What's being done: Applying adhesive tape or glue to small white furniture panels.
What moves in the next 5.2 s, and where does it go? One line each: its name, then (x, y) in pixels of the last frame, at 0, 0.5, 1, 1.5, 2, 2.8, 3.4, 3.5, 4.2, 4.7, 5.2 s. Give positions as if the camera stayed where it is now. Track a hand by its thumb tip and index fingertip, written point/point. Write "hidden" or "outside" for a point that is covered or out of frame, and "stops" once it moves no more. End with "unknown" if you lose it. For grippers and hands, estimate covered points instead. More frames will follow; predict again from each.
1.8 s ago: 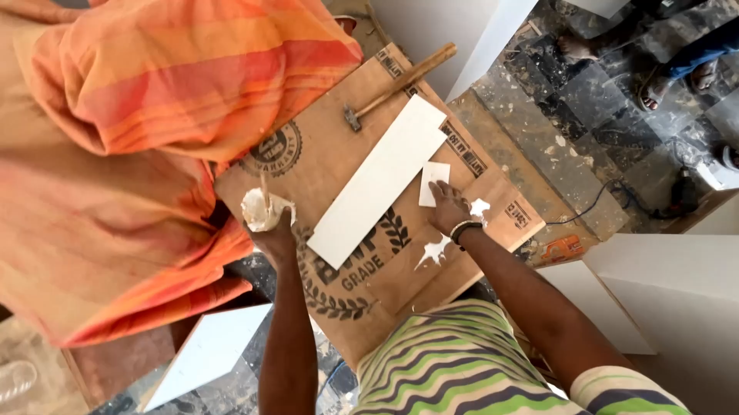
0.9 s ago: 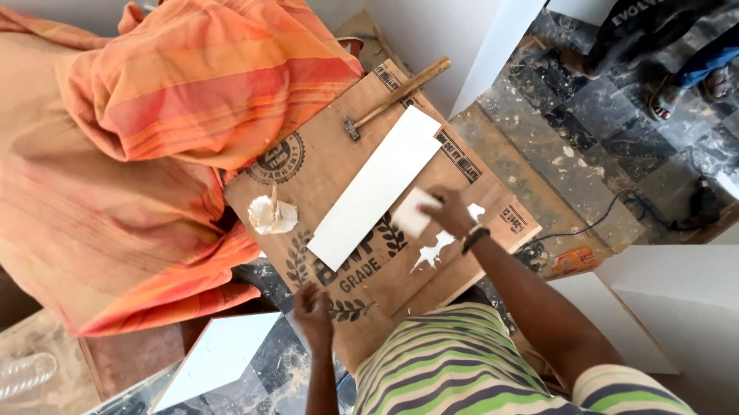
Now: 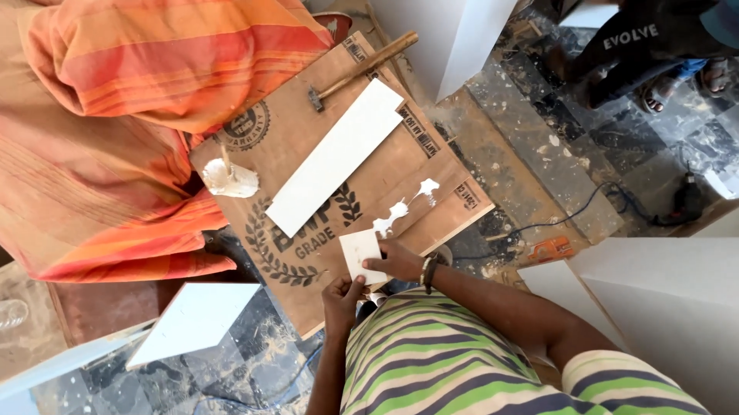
small white spreader card: (364, 257) (415, 227) (424, 204) (365, 260) (442, 216) (424, 186) (429, 183) (432, 189) (448, 216) (462, 191) (463, 180)
left hand: (360, 278)/(364, 278) (352, 288)/(362, 289) (305, 275)/(316, 280) (286, 284)/(292, 285) (340, 290)/(303, 251) (348, 284)/(322, 245) (344, 292)/(323, 260) (348, 277)/(325, 248) (358, 269)/(332, 234) stops
right hand: (365, 263)/(365, 259) (417, 223)/(413, 230) (426, 201)/(421, 197) (369, 260)/(370, 228) (438, 216)/(441, 208) (435, 201)/(433, 184) (437, 188)/(439, 175) (427, 219)/(420, 196) (468, 219)/(445, 211) (479, 190)/(454, 191) (476, 185)/(452, 183)

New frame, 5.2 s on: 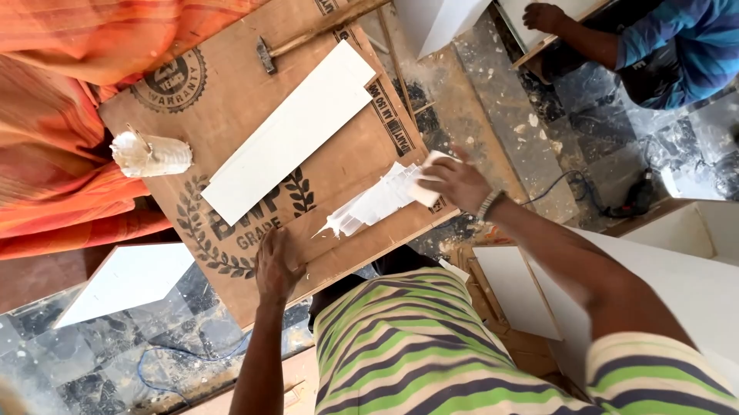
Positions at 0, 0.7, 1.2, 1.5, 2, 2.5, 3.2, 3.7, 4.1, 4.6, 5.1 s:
small white spreader card: (431, 180) (412, 170) (391, 176) (414, 170) (435, 160) (443, 186) (415, 168) (333, 220) (318, 248) (272, 229) (317, 262)
left hand: (306, 268)/(283, 229) (305, 268)/(278, 230) (304, 271)/(280, 228) (302, 264)/(279, 227) (302, 266)/(278, 229) (301, 265)/(280, 228) (301, 270)/(274, 229) (284, 281)/(263, 236) (285, 283)/(265, 237) (281, 287)/(253, 244) (263, 279)/(242, 246)
right hand: (444, 187)/(418, 182) (401, 184)/(412, 173) (395, 199)/(382, 183) (434, 183)/(409, 176) (451, 162)/(429, 168) (462, 185)/(435, 185) (403, 202)/(401, 184) (331, 234)/(333, 214) (325, 263)/(331, 253) (278, 242)/(288, 224) (318, 267)/(327, 249)

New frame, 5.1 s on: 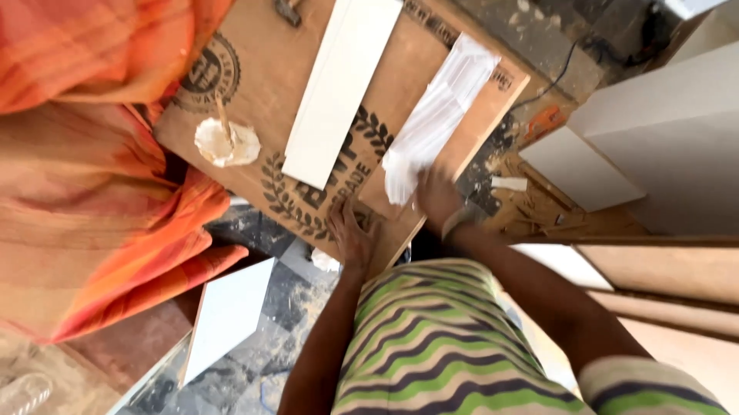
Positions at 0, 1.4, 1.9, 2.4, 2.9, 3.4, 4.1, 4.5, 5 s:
small white spreader card: (420, 184) (372, 188) (371, 176) (429, 83) (430, 132) (453, 111) (475, 103) (484, 73) (502, 57)
left hand: (379, 221)/(347, 197) (351, 268)/(311, 250) (351, 267)/(310, 250) (352, 269)/(311, 250) (353, 266)/(313, 248) (353, 267)/(313, 249) (342, 263)/(331, 265) (344, 267)/(329, 263) (344, 266)/(328, 269)
right hand: (424, 187)/(423, 169) (387, 205)/(379, 183) (384, 192)/(384, 170) (438, 99)/(441, 81) (443, 145)/(437, 124) (462, 130)/(456, 107) (491, 109)/(471, 96) (503, 67)/(475, 67) (507, 58)/(494, 48)

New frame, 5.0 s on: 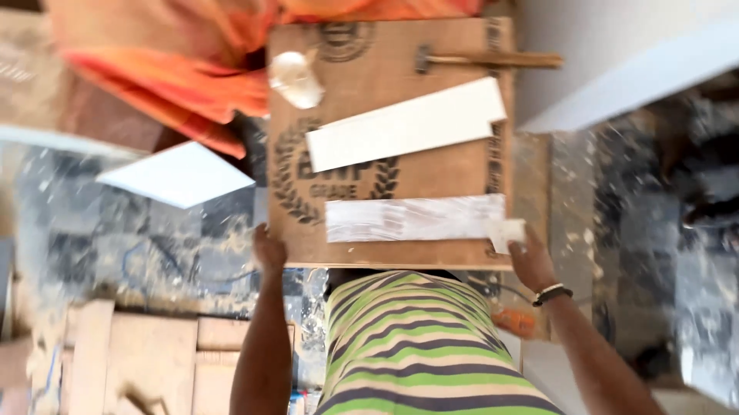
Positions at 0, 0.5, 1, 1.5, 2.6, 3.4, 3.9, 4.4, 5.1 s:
small white spreader card: (507, 235) (462, 188) (326, 136) (293, 94) (294, 87) stops
long white laminate strip: (404, 126) (417, 125) (419, 130) (396, 162) (434, 233) (422, 222) (421, 221) (422, 221) (415, 221)
left hand: (273, 234)/(262, 223) (345, 180)/(333, 125) (341, 178)/(324, 128) (324, 213)/(305, 164) (353, 257)/(343, 210) (353, 251)/(352, 215) (355, 247)/(342, 207) (351, 247)/(337, 218) (351, 249)/(335, 210)
right hand: (511, 241)/(512, 226) (473, 197)/(476, 185) (343, 146)/(346, 147) (298, 103)/(294, 109) (524, 217)/(529, 219) (499, 215)/(511, 206) (498, 216)/(511, 207) (500, 243)/(515, 224) (496, 248)/(517, 225)

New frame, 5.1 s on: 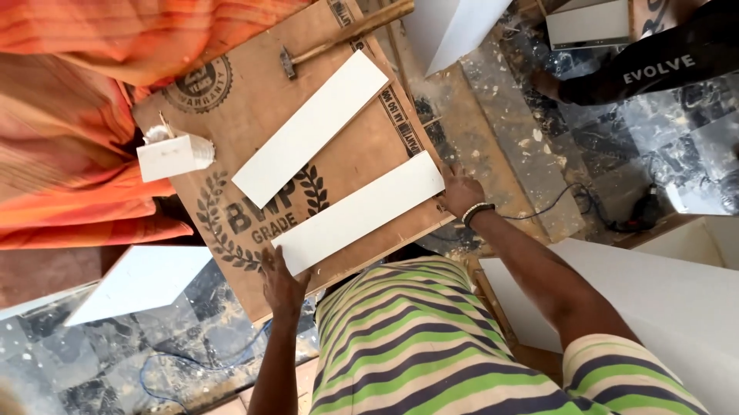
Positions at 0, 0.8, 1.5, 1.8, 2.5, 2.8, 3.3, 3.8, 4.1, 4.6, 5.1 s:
left hand: (310, 273)/(276, 246) (304, 276)/(283, 229) (366, 237)/(330, 195) (365, 234)/(334, 197) (363, 237)/(333, 197) (365, 234)/(334, 197) (365, 235)/(334, 198) (384, 231)/(364, 186) (381, 233)/(363, 187) (356, 236)/(322, 208) (283, 281)/(234, 295)
right hand: (438, 201)/(445, 170) (431, 205)/(409, 159) (349, 223)/(352, 183) (382, 196)/(390, 158) (402, 182)/(404, 163) (417, 171)/(421, 153) (492, 166)/(463, 166) (497, 184)/(474, 180) (482, 207)/(461, 201) (511, 209)/(474, 208) (495, 204)/(466, 203)

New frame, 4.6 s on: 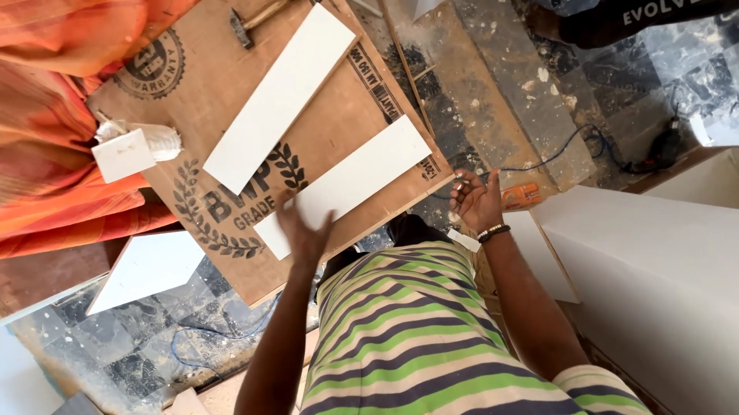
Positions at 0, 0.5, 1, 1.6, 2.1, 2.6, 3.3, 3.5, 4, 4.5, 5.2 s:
left hand: (334, 214)/(294, 189) (272, 262)/(225, 280) (267, 263)/(236, 283) (267, 272)/(242, 284) (270, 270)/(253, 286) (265, 273)/(249, 279) (252, 294)/(238, 289) (252, 293)/(236, 288) (237, 299)/(235, 289) (280, 321)/(303, 289) (273, 299)/(317, 271)
right hand: (501, 169)/(460, 171) (483, 165)/(452, 167) (458, 172)/(454, 163) (436, 190)/(454, 168) (388, 232)/(402, 220) (357, 264)/(376, 242) (332, 279)/(346, 240) (330, 282)/(344, 242) (300, 294)/(318, 256) (320, 257)/(317, 246) (308, 251)/(327, 230)

